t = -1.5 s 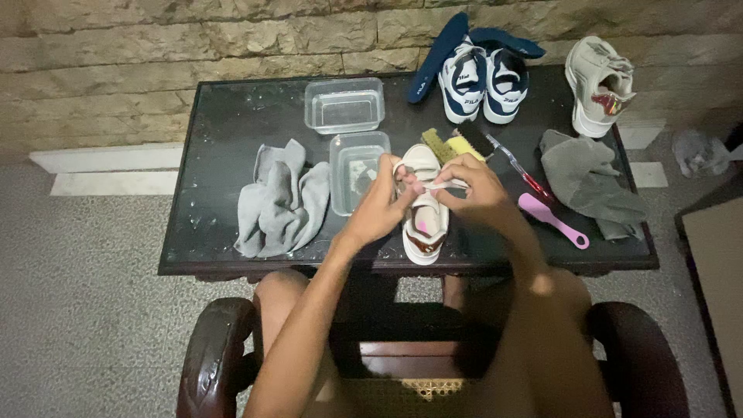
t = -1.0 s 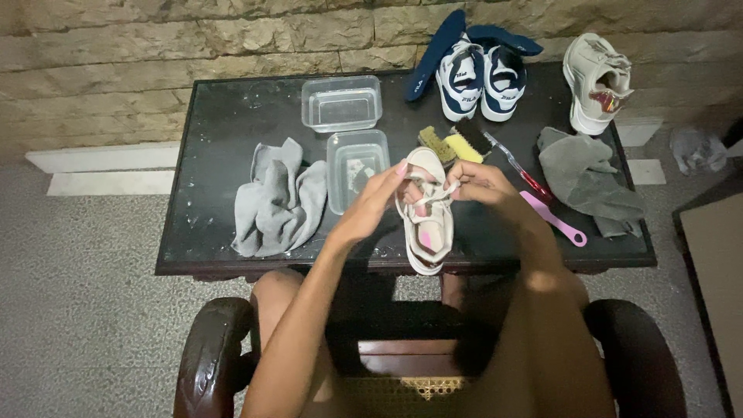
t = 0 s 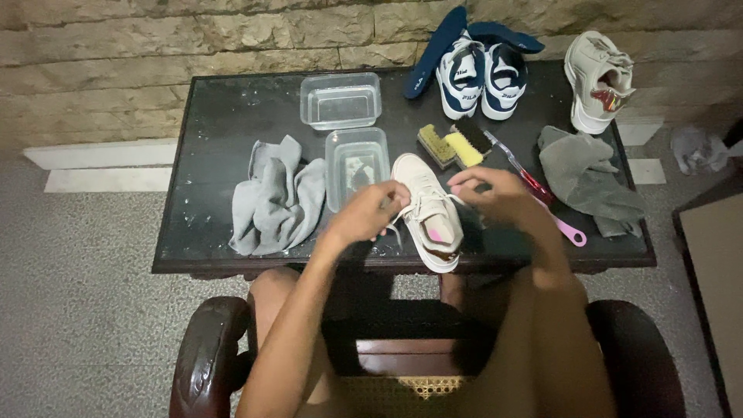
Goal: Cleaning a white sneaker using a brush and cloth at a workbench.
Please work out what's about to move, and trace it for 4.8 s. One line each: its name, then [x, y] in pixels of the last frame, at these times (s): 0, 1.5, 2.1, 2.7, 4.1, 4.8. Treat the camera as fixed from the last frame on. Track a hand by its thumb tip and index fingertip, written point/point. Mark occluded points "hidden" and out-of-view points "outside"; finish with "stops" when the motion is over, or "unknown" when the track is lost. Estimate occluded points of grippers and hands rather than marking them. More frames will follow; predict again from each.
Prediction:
left hand: [403, 201]/[408, 201] [420, 213]/[419, 194] [429, 197]/[435, 188] [422, 177]/[424, 182] [378, 138]/[383, 160] [417, 179]/[412, 173]
right hand: [458, 190]/[455, 181] [429, 193]/[434, 183] [444, 204]/[444, 183] [445, 207]/[447, 184] [445, 202]/[443, 181] [440, 200]/[436, 190]

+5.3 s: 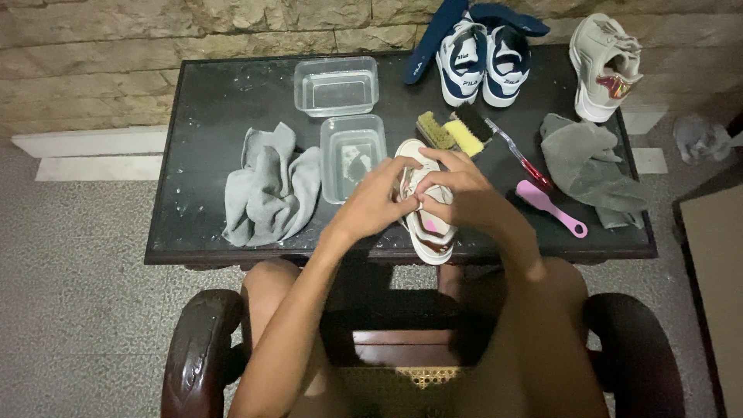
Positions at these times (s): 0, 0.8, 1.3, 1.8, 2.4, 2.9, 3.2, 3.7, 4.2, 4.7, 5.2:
left hand: [417, 201]/[420, 166] [422, 192]/[425, 193] [431, 177]/[436, 167] [432, 201]/[436, 193] [435, 188]/[437, 173] [417, 205]/[430, 177] [429, 193]/[439, 176] [417, 184]/[421, 186] [414, 188]/[419, 190] [414, 183]/[415, 183] [417, 191]/[410, 197]
right hand: [421, 199]/[426, 192] [439, 177]/[443, 177] [426, 192]/[430, 191] [465, 139]/[453, 149] [433, 190]/[434, 183] [511, 136]/[501, 149] [499, 152]/[487, 172] [455, 187]/[452, 181] [445, 187]/[450, 185] [453, 191]/[450, 185] [450, 200]/[446, 177]

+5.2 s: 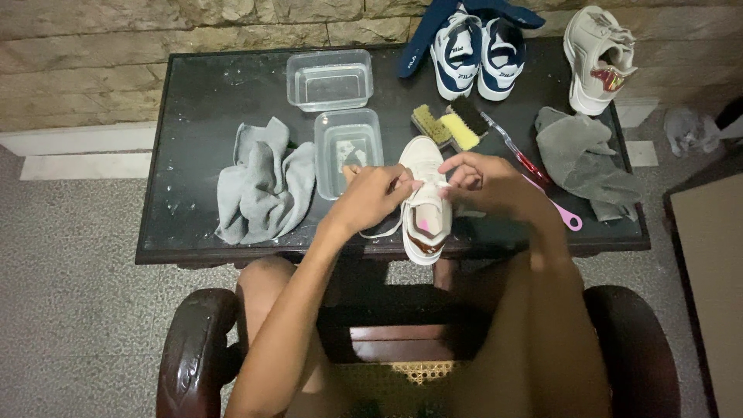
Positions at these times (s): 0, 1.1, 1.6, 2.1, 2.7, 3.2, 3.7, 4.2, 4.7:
left hand: [413, 185]/[406, 192] [417, 170]/[412, 176] [404, 184]/[411, 185] [409, 185]/[406, 181] [419, 174]/[425, 168] [431, 168]/[435, 167] [431, 158]/[430, 162] [425, 162]/[431, 161] [432, 151]/[435, 147]
right hand: [446, 194]/[441, 170] [439, 177]/[445, 175] [438, 178]/[437, 174] [433, 170]/[439, 167] [429, 167]/[433, 163] [442, 197]/[444, 176] [442, 201]/[445, 185] [441, 201]/[442, 185] [436, 171]/[439, 172]

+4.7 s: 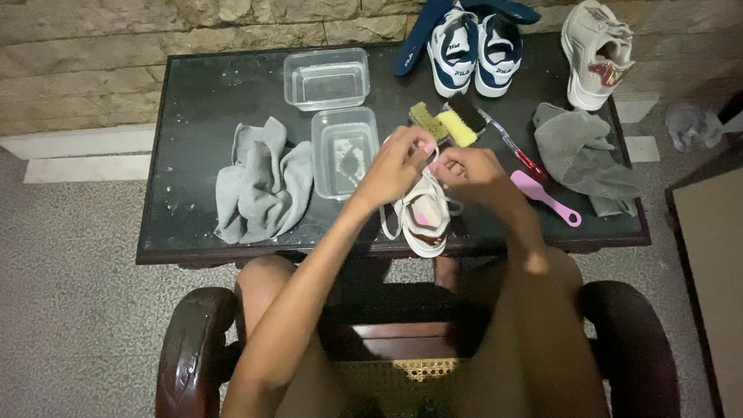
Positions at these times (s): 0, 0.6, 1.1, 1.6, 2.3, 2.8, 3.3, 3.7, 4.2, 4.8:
white sneaker with laces and pink insole mark: [420, 196] [419, 195] [420, 196] [426, 181] [422, 182] [423, 183] [424, 183] stops
left hand: [429, 149]/[432, 144] [431, 175]/[427, 166] [428, 134]/[432, 131] [440, 184]/[422, 148] [440, 163]/[419, 163] [430, 145]/[431, 157] [457, 121]/[460, 130] [439, 160]/[462, 167] [415, 153]/[425, 146] [419, 163]/[414, 162]
right hand: [434, 168]/[437, 170] [440, 138]/[442, 141] [429, 179]/[430, 165] [426, 143]/[431, 144] [473, 95]/[471, 93] [431, 168]/[436, 151] [430, 176]/[438, 143] [445, 164]/[473, 104] [498, 123]/[484, 135] [474, 197]/[447, 150]

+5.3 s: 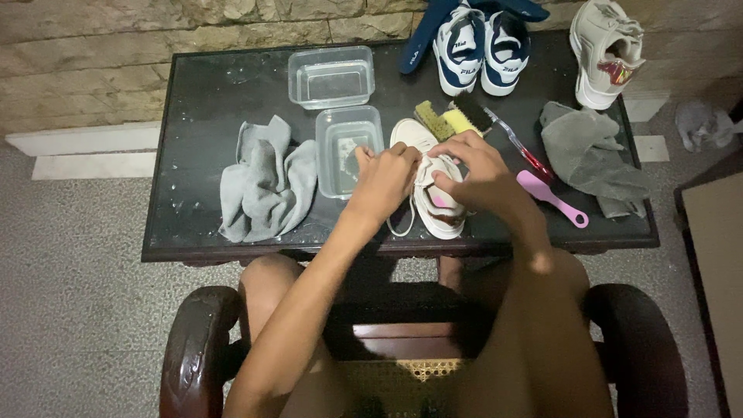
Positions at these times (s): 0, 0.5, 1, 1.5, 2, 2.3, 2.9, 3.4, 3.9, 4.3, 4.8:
left hand: [412, 172]/[416, 166] [407, 157]/[408, 157] [412, 149]/[410, 149] [396, 136]/[392, 136] [401, 169]/[407, 169] [396, 168]/[405, 156] [390, 139]/[388, 138] [376, 146]/[377, 146] [382, 135]/[385, 146] [367, 102]/[365, 98] [387, 183]/[390, 182]
right hand: [434, 175]/[431, 151] [441, 183]/[433, 162] [440, 188]/[429, 164] [440, 191]/[428, 167] [441, 191]/[429, 165] [437, 189]/[428, 166] [439, 192]/[427, 165] [442, 192]/[433, 166] stops

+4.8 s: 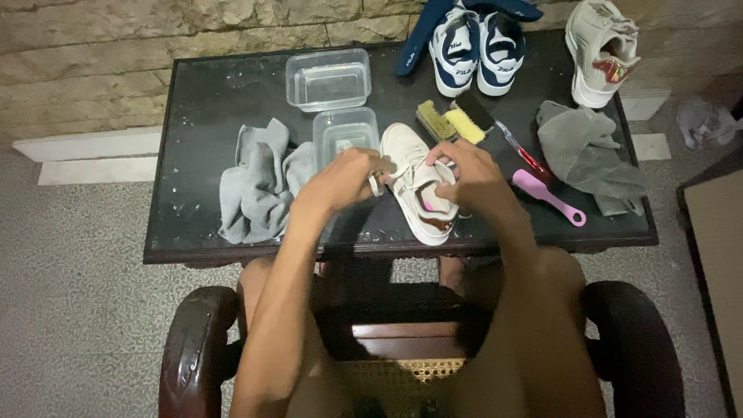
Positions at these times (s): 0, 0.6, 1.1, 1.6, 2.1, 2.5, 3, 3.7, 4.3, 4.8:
left hand: [384, 183]/[386, 183] [378, 159]/[381, 163] [418, 175]/[414, 203] [412, 165]/[419, 167] [409, 165]/[417, 157] [412, 178]/[418, 168] [405, 186]/[409, 176] [412, 165]/[414, 170] [418, 171]/[408, 170] [411, 166]/[413, 168]
right hand: [442, 189]/[433, 164] [436, 199]/[431, 169] [453, 152]/[440, 147] [430, 169]/[431, 143] [436, 172]/[436, 132] [434, 176]/[435, 158] [442, 171]/[434, 156] [436, 169]/[436, 163] [428, 181]/[431, 167] [436, 173]/[431, 164]

